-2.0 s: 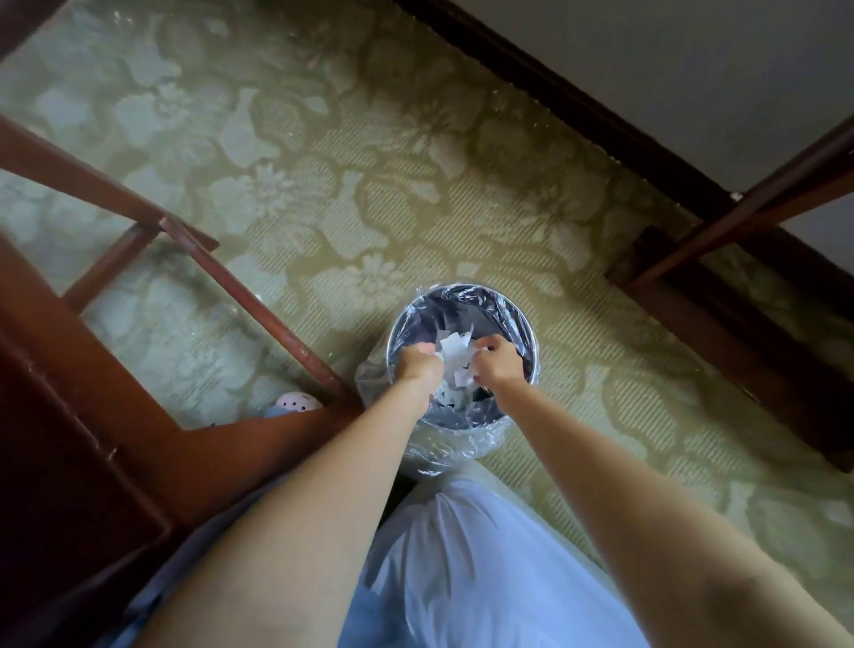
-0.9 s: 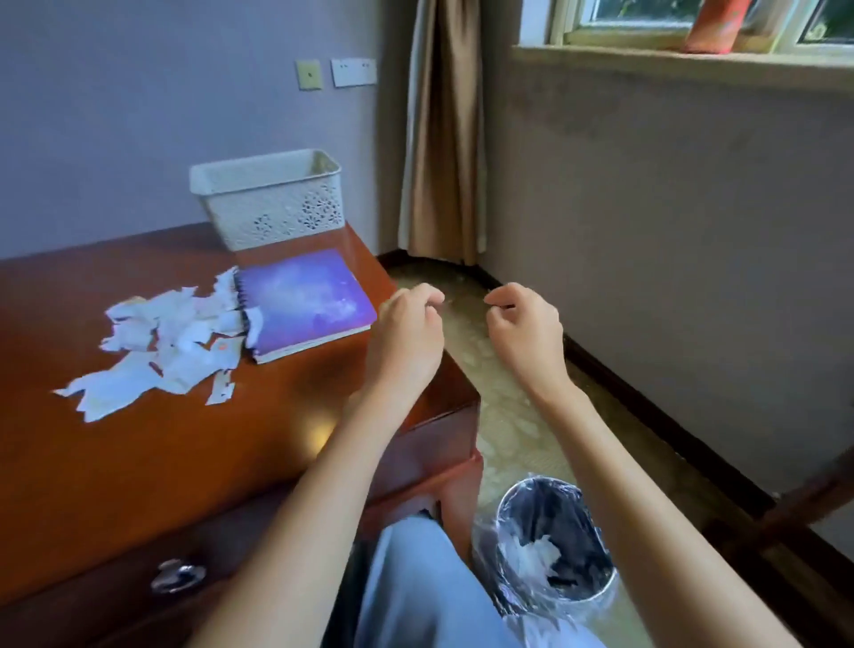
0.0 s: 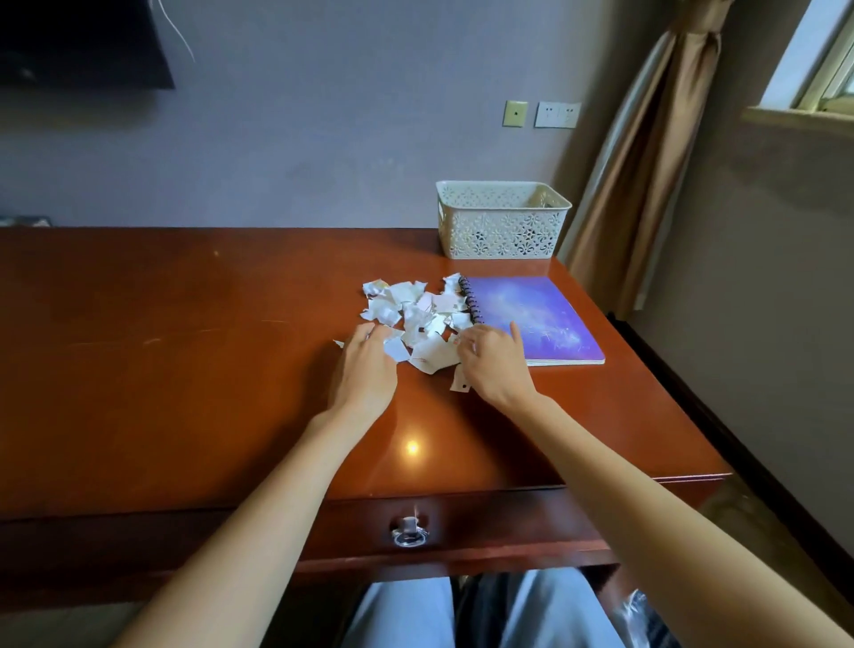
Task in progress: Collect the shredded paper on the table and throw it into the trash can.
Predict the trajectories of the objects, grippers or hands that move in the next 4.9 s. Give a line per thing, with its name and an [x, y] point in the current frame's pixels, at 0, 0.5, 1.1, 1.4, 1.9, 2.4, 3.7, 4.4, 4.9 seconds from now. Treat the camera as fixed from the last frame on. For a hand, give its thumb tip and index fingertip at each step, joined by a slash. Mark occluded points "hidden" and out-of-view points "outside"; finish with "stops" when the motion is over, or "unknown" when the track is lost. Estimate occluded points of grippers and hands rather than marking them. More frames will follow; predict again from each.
bunch of white paper scraps: [419, 351] [410, 343] [400, 331] [410, 323] [428, 327] [478, 350] [661, 355] [787, 603] outside
left hand: [375, 349]/[385, 320] [394, 347]/[385, 315] [372, 333]/[380, 313] [368, 321]/[370, 304] [408, 323]/[397, 316] [463, 375]/[445, 369] [656, 333]/[662, 347] [780, 586]/[785, 592] [704, 623]/[715, 632]
right hand: [470, 341]/[467, 362] [420, 355]/[430, 334] [435, 336]/[424, 327] [451, 319]/[434, 308] [465, 315]/[456, 308] [517, 327]/[500, 311] [694, 336]/[725, 374] outside [743, 647]/outside

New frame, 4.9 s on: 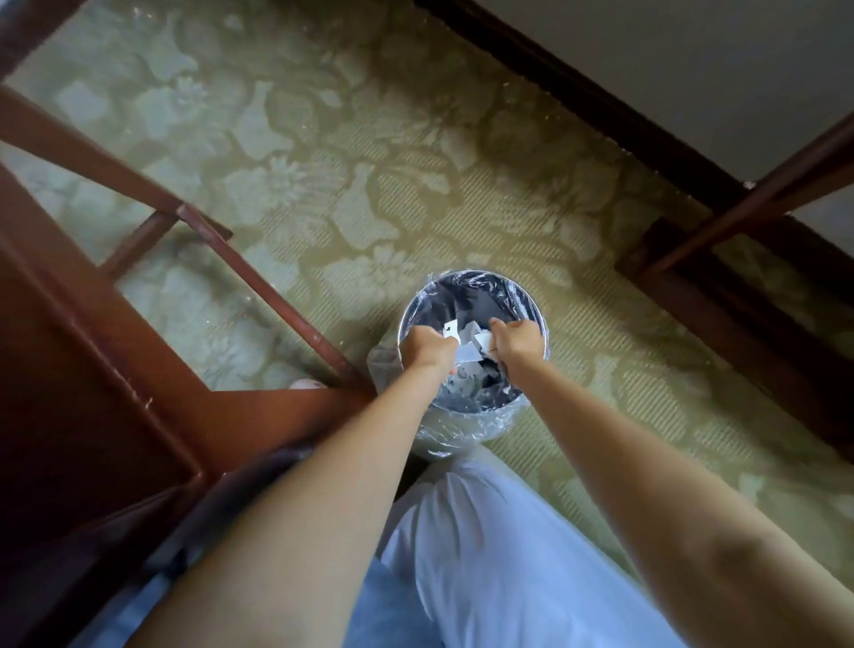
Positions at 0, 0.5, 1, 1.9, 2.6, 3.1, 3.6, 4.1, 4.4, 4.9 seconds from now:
bunch of white paper scraps: [467, 342] [461, 350] [453, 359] [453, 359] hidden hidden hidden hidden hidden hidden
left hand: [445, 344]/[452, 352] [428, 354]/[430, 336] [409, 316]/[439, 329] unknown
right hand: [493, 321]/[496, 344] [489, 331]/[482, 333] [503, 304]/[488, 315] unknown

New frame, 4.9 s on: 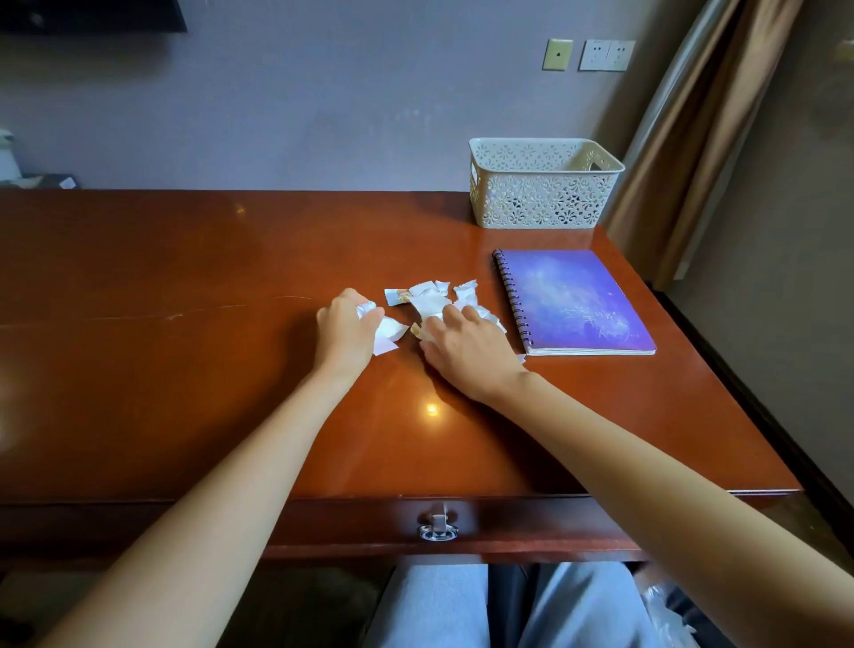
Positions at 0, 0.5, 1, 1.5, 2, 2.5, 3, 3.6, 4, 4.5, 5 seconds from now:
bunch of white paper scraps: [411, 323] [426, 311] [481, 283] [842, 361] outside [744, 628] [718, 642] outside outside hidden hidden
bunch of white paper scraps: hidden hidden [478, 326] [478, 326] [478, 326] [478, 326] [478, 326] [478, 326] [478, 326] [478, 326] [425, 298]
left hand: [371, 302]/[364, 302] [386, 290]/[375, 290] [439, 269]/[432, 265] [808, 328]/[815, 340] outside [747, 597]/[756, 599] [716, 618]/[714, 609] [849, 552]/outside outside [465, 341]/[466, 314] [380, 304]/[391, 267]
right hand: [438, 353]/[452, 355] [470, 281]/[475, 280] [529, 254]/[533, 278] outside outside [783, 647]/[767, 647] [752, 645]/outside outside outside [524, 336]/[525, 304] [439, 316]/[439, 299]

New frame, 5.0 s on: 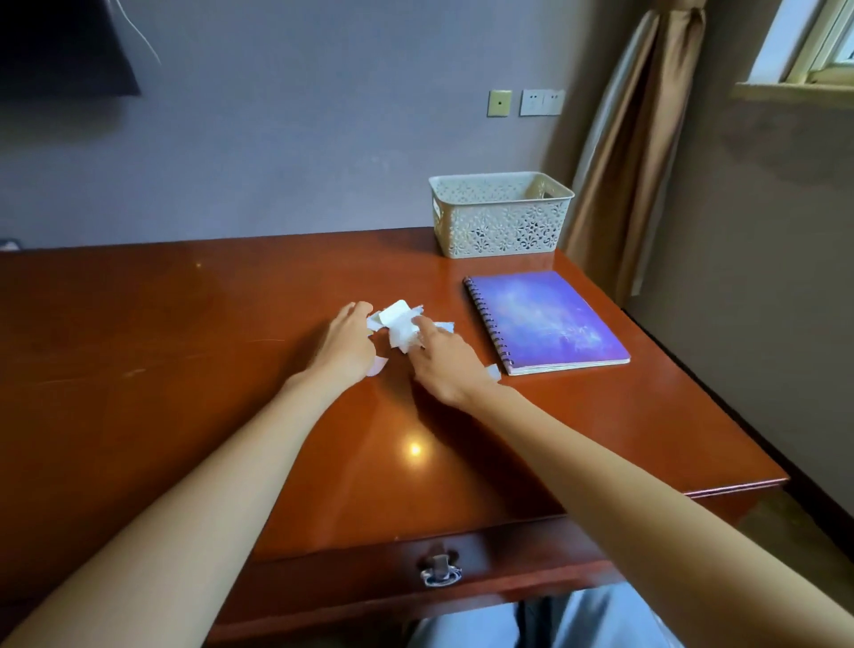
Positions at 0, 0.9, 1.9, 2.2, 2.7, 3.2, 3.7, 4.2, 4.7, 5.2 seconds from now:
bunch of white paper scraps: [402, 329] [439, 387] [454, 389] [463, 373] [473, 348] [506, 312] outside [851, 613] [771, 642] outside
left hand: [356, 338]/[365, 301] [409, 391]/[416, 369] [462, 414]/[435, 367] [448, 381]/[437, 362] [436, 345]/[422, 334] [460, 290]/[444, 295] outside [818, 589]/[805, 602] [752, 626]/[742, 632] [722, 629]/[728, 626]
right hand: [418, 344]/[416, 328] [470, 358]/[445, 348] [492, 391]/[483, 378] [498, 372]/[499, 372] [524, 334]/[540, 351] [558, 318]/[570, 339] outside outside outside outside

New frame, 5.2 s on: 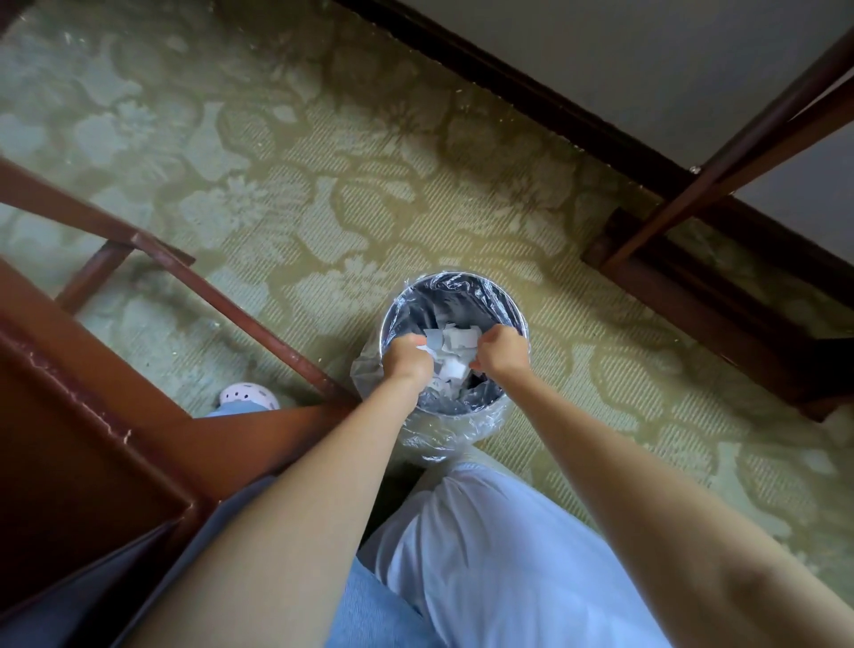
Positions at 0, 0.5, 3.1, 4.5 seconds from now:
bunch of white paper scraps: [454, 353] [444, 376] stops
bunch of white paper scraps: hidden hidden outside [462, 292]
left hand: [416, 366]/[427, 347] [408, 288]/[424, 264] unknown
right hand: [491, 350]/[478, 358] [489, 283]/[476, 278] unknown

